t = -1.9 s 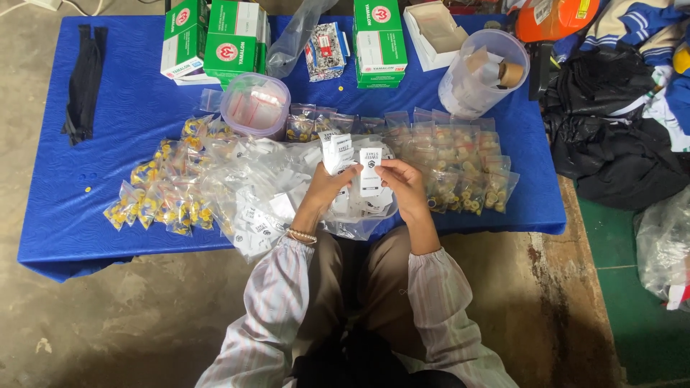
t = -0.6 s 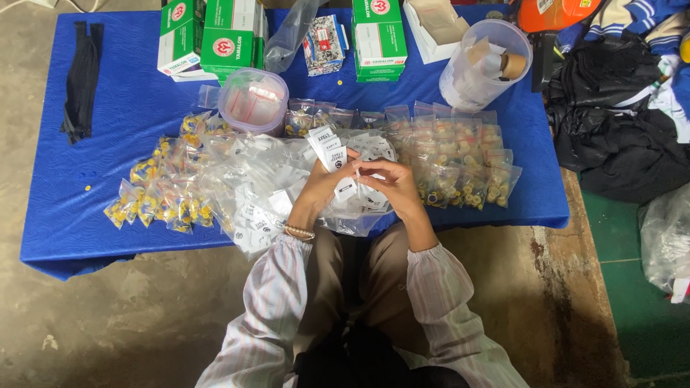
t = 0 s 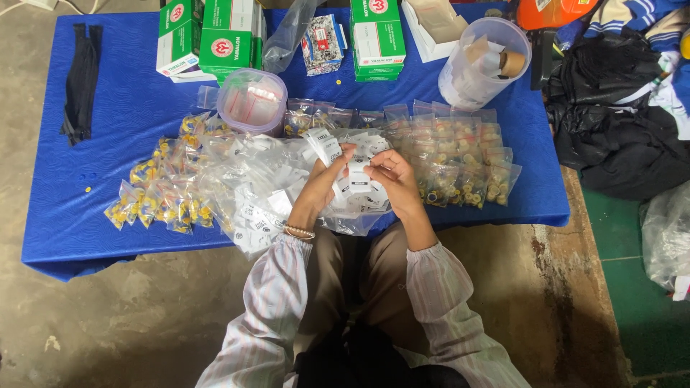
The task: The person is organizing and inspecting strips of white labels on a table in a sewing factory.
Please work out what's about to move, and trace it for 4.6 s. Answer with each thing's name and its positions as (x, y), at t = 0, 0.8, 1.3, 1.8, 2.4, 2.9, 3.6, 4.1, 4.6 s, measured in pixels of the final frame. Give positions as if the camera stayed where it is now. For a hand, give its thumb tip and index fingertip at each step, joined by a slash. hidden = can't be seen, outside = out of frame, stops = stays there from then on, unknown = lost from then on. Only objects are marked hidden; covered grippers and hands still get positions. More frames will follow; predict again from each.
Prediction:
white printed label: hidden hidden (375, 170) (355, 158) (345, 164) hidden hidden hidden hidden
white printed label: hidden hidden hidden hidden hidden hidden (383, 167) (355, 155) (350, 155)
left hand: (352, 151)/(351, 148) (335, 147)/(346, 141) (333, 144)/(345, 146) (363, 153)/(351, 148) (359, 150)/(348, 147) (337, 146)/(351, 145) (341, 153)/(348, 153) (356, 154)/(343, 160) (363, 156)/(351, 153)
right hand: (367, 168)/(374, 159) (370, 184)/(361, 174) (381, 161)/(382, 157) (360, 170)/(362, 168) (348, 179)/(350, 186) (376, 174)/(376, 158) (379, 159)/(374, 160) (364, 170)/(372, 159) (360, 164)/(364, 167)

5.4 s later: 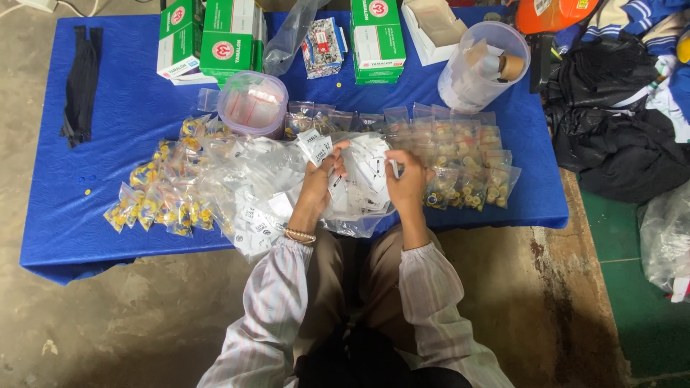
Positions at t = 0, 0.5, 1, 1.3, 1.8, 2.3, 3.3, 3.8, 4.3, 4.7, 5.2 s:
stack of white printed labels: (316, 149) (319, 149) (320, 154) (322, 148) (321, 148) (324, 149) (330, 155) (330, 153) (328, 154) (342, 152) (317, 150)
white printed label: hidden hidden (370, 149) (351, 148) (353, 152) (355, 160) hidden hidden hidden hidden hidden
white printed label: hidden hidden hidden hidden (374, 160) (390, 163) (369, 161) (367, 157) (370, 164) (359, 176) hidden
left hand: (337, 152)/(347, 144) (341, 157)/(350, 149) (351, 150)/(338, 164) (350, 152)/(343, 161) (357, 157)/(345, 147) (349, 169)/(335, 158) (360, 165)/(352, 159) (356, 158)/(349, 161) (354, 158)/(354, 158) (351, 153)/(362, 173) (334, 149)/(332, 156)
right hand: (385, 163)/(384, 156) (372, 175)/(370, 174) (389, 158)/(381, 155) (364, 161)/(359, 163) (364, 160)/(366, 160) (388, 154)/(391, 150) (378, 160)/(393, 172) (365, 158)/(374, 158) (378, 160)/(381, 156) (349, 178)/(347, 174) (373, 187)/(373, 180)

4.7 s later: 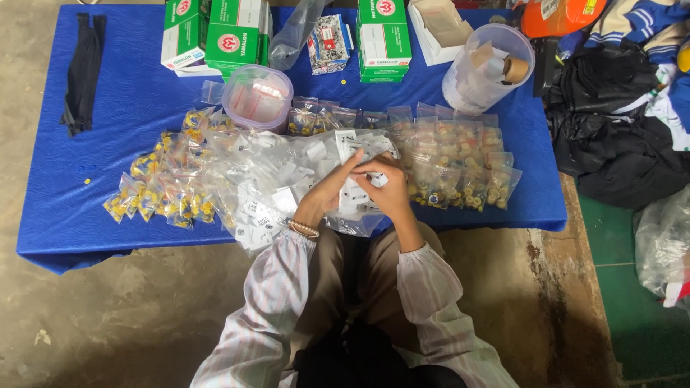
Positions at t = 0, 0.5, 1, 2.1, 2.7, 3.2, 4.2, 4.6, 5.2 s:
stack of white printed labels: (347, 149) (323, 145) (323, 144) (323, 145) (316, 144) (296, 158) (324, 168) stops
white printed label: hidden hidden hidden (383, 178) (343, 164) hidden hidden hidden hidden
left hand: (357, 149)/(367, 170) (340, 145)/(337, 153) (340, 143)/(352, 144) (340, 145)/(348, 148) (338, 136)/(340, 135) (335, 133)/(333, 118) (309, 178)/(314, 156) (306, 169)/(308, 146) (311, 170)/(315, 153)
right hand: (354, 175)/(352, 170) (378, 184)/(378, 177) (357, 199)/(361, 183) (395, 169)/(378, 164) (353, 173)/(366, 149) (317, 171)/(321, 155) (342, 175)/(338, 154) (350, 171)/(346, 150) (334, 178)/(337, 148)

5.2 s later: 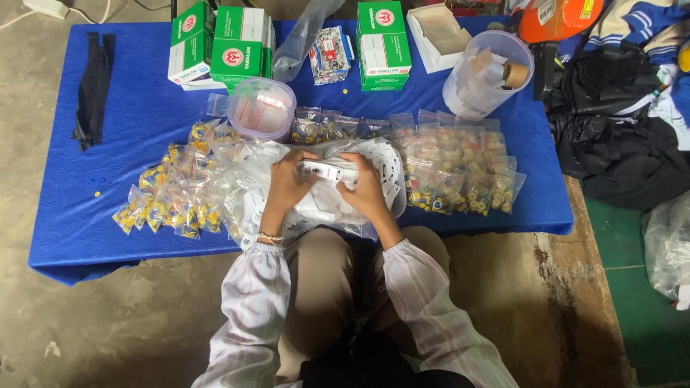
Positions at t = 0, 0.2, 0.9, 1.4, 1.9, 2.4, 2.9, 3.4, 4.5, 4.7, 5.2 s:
stack of white printed labels: (329, 170) (327, 170) (349, 135) (361, 159) (354, 159) (321, 151) (319, 151) (326, 153) (340, 155) stops
white printed label: hidden hidden hidden hidden hidden hidden (382, 181) (371, 152) (371, 166) (365, 165) (364, 173)
left hand: (315, 177)/(318, 160) (314, 176)/(318, 162) (359, 139)/(378, 137) (366, 169)/(364, 175) (363, 169)/(359, 173) (333, 153)/(345, 149) (330, 157)/(343, 152) (344, 155)/(351, 161) (362, 166)/(353, 177) (362, 160)/(353, 170) (363, 155)/(357, 168)
right hand: (337, 184)/(339, 155) (334, 177)/(338, 161) (358, 162)/(355, 161) (376, 169)/(377, 143) (372, 166)/(371, 143) (389, 173)/(388, 168) (373, 186)/(371, 178) (388, 164)/(392, 159) (380, 168)/(385, 163) (377, 169)/(382, 165) (369, 175)/(376, 172)

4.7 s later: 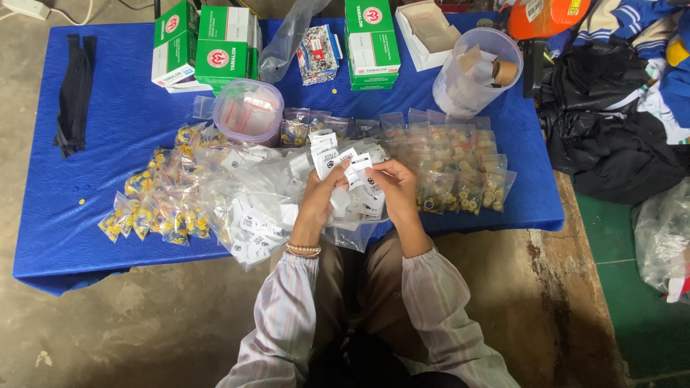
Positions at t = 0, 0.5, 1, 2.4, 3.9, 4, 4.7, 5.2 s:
stack of white printed labels: (325, 154) (327, 156) (324, 155) (323, 154) (339, 156) (332, 155) (335, 157) (343, 154)
white printed label: (355, 167) (354, 176) (355, 188) hidden hidden hidden hidden hidden
white printed label: hidden hidden hidden (381, 172) (360, 168) (363, 164) (372, 174) (370, 180)
left hand: (351, 162)/(343, 173) (352, 158)/(346, 170) (340, 155)/(352, 163) (332, 157)/(349, 168) (368, 166)/(361, 175) (357, 165)/(350, 177) (358, 166)/(350, 174) (359, 154)/(360, 167)
right hand: (367, 171)/(372, 166) (360, 177)/(366, 174) (359, 179)/(360, 175) (380, 166)/(379, 159) (359, 185)/(364, 179) (365, 181)/(369, 177) (369, 182)/(376, 181) (362, 180)/(369, 183)

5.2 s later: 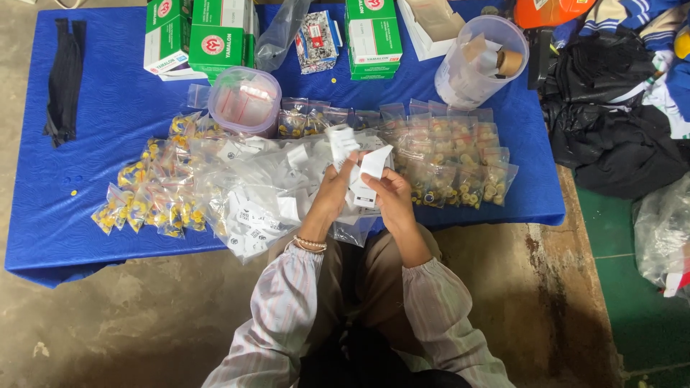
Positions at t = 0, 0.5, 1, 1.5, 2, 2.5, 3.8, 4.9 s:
stack of white printed labels: (342, 148) (345, 153) (341, 150) (359, 159) (320, 150) (304, 144) (296, 146) (331, 146)
white printed label: (370, 175) (372, 182) (370, 183) (367, 195) (341, 177) hidden hidden hidden
left hand: (359, 148)/(360, 161) (365, 170)/(358, 174) (362, 160)/(358, 167) (373, 159)/(376, 182) (327, 144)/(349, 153) (311, 141)/(335, 149) (302, 142)/(321, 151) (360, 154)/(346, 162)
right hand: (361, 175)/(369, 177) (360, 185)/(367, 177) (365, 173)/(365, 175) (365, 176)/(361, 179) (343, 188)/(347, 203) (363, 188)/(358, 176) (350, 194)/(351, 178) (353, 188)/(359, 174)

